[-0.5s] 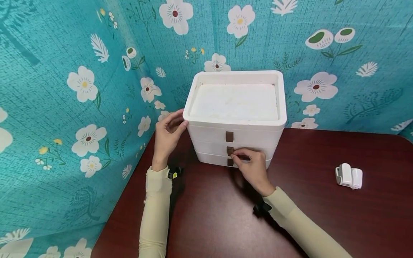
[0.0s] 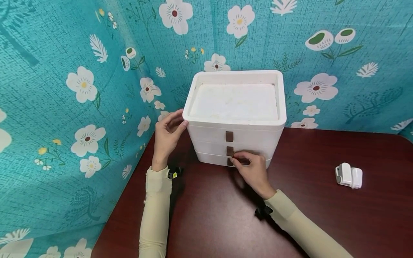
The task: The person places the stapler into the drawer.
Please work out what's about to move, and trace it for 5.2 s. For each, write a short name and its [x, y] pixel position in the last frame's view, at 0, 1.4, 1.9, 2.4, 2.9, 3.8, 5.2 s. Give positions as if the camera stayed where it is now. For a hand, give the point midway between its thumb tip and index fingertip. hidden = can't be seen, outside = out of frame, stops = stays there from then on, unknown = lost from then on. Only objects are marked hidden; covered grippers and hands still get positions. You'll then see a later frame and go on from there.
white drawer with brown tab (bottom tier): [230, 161] [230, 161] [231, 161] [231, 161] [231, 161] [231, 166] [231, 178]
right hand: [235, 157] [236, 166] [235, 167] [234, 167] [234, 168] [233, 179] [233, 201]

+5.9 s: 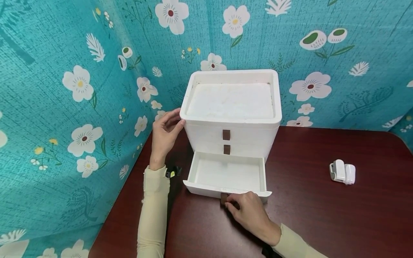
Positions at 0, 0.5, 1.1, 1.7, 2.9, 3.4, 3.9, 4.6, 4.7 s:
right hand: [230, 205] [231, 199] [243, 178] [259, 166] [282, 153] [292, 149] [307, 143] [323, 140] [326, 140]

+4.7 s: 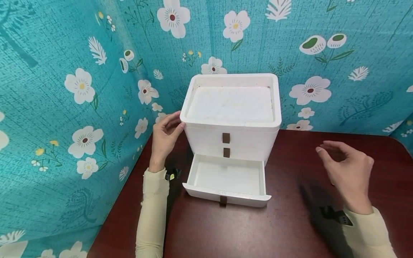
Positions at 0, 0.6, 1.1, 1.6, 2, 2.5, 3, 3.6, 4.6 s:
right hand: [325, 144] [339, 151] [346, 158] [350, 160] [349, 163] [347, 166] [347, 166] [345, 169] [338, 172]

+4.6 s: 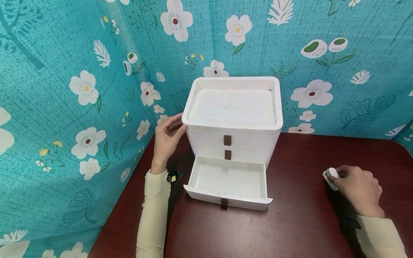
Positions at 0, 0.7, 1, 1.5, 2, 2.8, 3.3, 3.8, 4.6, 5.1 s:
small white stapler: [332, 178] [331, 178] [330, 176] [328, 173] [325, 172] [319, 170] [307, 166] [299, 165] [287, 162] [282, 161]
right hand: [340, 176] [340, 174] [340, 173] [338, 170] [334, 169] [325, 166] [315, 162] [306, 161] [293, 158] [288, 157]

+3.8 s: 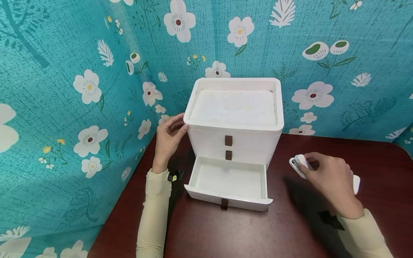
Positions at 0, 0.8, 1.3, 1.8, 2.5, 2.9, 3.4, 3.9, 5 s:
small white stapler: [300, 166] [288, 163] [282, 162] [276, 162] [265, 163] [256, 164] [250, 164] [244, 162] [226, 159]
right hand: [306, 162] [294, 159] [288, 158] [282, 159] [268, 161] [260, 164] [253, 164] [247, 163] [229, 159]

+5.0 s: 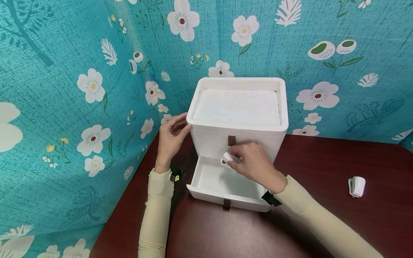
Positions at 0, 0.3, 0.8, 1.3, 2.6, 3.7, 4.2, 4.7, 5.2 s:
small white stapler: [229, 160] [225, 163] [223, 165] [222, 169] [215, 180] [216, 182] stops
right hand: [232, 159] [229, 162] [225, 166] [224, 171] [219, 180] [222, 181] [221, 182] [218, 185] [216, 183]

